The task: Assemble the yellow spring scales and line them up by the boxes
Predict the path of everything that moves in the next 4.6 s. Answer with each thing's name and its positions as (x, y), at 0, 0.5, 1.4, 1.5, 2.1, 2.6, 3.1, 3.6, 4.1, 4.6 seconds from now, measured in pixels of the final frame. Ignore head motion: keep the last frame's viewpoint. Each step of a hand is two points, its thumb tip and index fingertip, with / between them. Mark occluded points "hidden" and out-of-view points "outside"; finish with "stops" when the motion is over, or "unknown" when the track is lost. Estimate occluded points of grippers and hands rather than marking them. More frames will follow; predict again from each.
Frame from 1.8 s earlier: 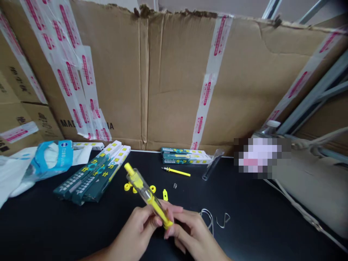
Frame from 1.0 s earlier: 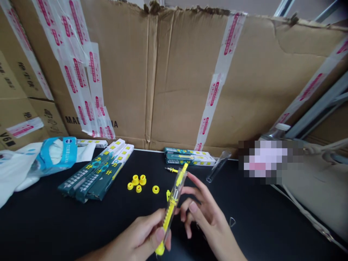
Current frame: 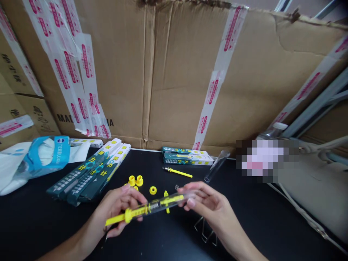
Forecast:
clear tube spring scale with yellow rod: (150, 209) (137, 212) (139, 198) (142, 195) (147, 204) (150, 205) (149, 206) (149, 210) stops
large yellow end cap: (140, 181) (140, 181) (183, 184) (188, 189) (184, 197) (182, 201) (179, 202) (179, 205) (179, 203) (180, 207)
left hand: (135, 185)/(145, 203) (141, 200)/(139, 207) (145, 199)/(133, 204) (149, 196)/(138, 200) (148, 209)/(139, 209) (151, 211)/(142, 209) (150, 212)/(141, 212) (137, 193)/(148, 213) (134, 187)/(147, 209) (139, 192)/(154, 201)
right hand: (187, 200)/(185, 190) (174, 198)/(166, 192) (184, 182)/(179, 182) (192, 185)/(183, 186) (187, 200)/(179, 192) (186, 197)/(181, 196) (183, 203)/(178, 196) (179, 209)/(174, 199) (181, 207)/(175, 195) (181, 211)/(175, 200)

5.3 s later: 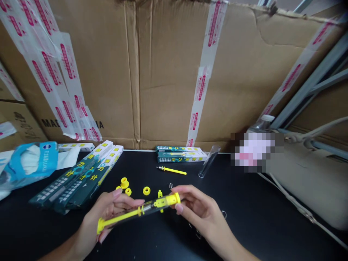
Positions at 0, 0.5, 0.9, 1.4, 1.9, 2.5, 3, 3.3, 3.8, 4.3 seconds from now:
clear tube spring scale with yellow rod: (139, 212) (139, 214) (141, 216) (141, 215) (143, 217) (143, 213) (139, 223) (137, 211) (136, 213) (134, 200)
large yellow end cap: (174, 199) (173, 200) (173, 204) (172, 204) (171, 207) (171, 199) (169, 212) (165, 198) (166, 199) (161, 186)
left hand: (126, 189)/(139, 207) (126, 192)/(139, 207) (129, 197)/(136, 206) (128, 196)/(140, 206) (146, 224)/(150, 208) (144, 220)/(149, 208) (136, 231)/(141, 213) (138, 218)/(136, 212) (138, 216)/(127, 216) (135, 208)/(132, 200)
right hand: (175, 205)/(171, 194) (174, 206)/(171, 193) (172, 210)/(171, 199) (173, 208)/(168, 199) (170, 212)/(166, 201) (172, 214)/(170, 189) (169, 229)/(160, 198) (181, 200)/(170, 183) (208, 190)/(195, 189) (188, 198)/(174, 192)

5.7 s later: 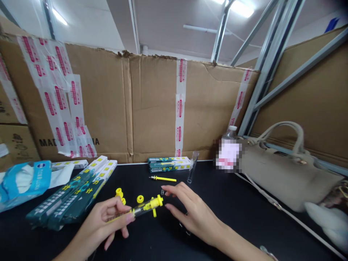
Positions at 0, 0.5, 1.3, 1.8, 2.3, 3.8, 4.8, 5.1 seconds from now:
clear tube spring scale with yellow rod: (132, 213) (130, 208) (127, 204) (127, 207) (122, 201) (111, 194) (130, 211) (132, 213)
large yellow end cap: (157, 202) (155, 196) (151, 188) (153, 192) (146, 180) (132, 168) (154, 197) (156, 202)
small yellow nut: (123, 201) hidden hidden hidden hidden hidden (171, 193) (163, 201)
left hand: (136, 212)/(126, 217) (134, 206)/(131, 205) (132, 201)/(134, 198) (132, 205)/(134, 200) (124, 196)/(128, 195) (111, 189)/(116, 187) (133, 207)/(135, 207) (136, 211)/(137, 211)
right hand: (171, 205)/(162, 189) (190, 193)/(176, 191) (188, 196)/(177, 204) (186, 191)/(175, 199) (183, 197)/(173, 207) (106, 211)/(108, 204) (167, 193)/(165, 192) (162, 205)/(160, 199)

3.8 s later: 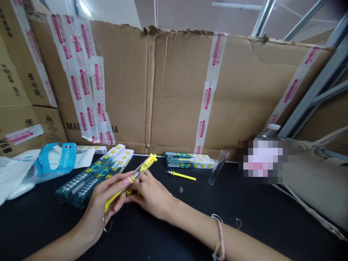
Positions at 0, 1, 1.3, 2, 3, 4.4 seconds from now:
clear tube spring scale with yellow rod: (129, 183) (148, 204) (151, 206) (152, 212) (153, 214) (152, 209)
large yellow end cap: (151, 159) (175, 194) (176, 199) (180, 208) (181, 211) (179, 203)
small yellow nut: hidden (192, 191) (186, 199) (187, 206) (190, 211) (188, 202)
left hand: (130, 179)/(134, 176) (152, 201)/(153, 200) (155, 206)/(155, 205) (156, 212)/(157, 208) (157, 214)/(158, 210) (155, 210)/(154, 210)
right hand: (124, 199)/(125, 192) (189, 191)/(185, 190) (184, 204)/(182, 197) (187, 202)/(183, 205) (188, 219)/(186, 217) (185, 206)/(184, 202)

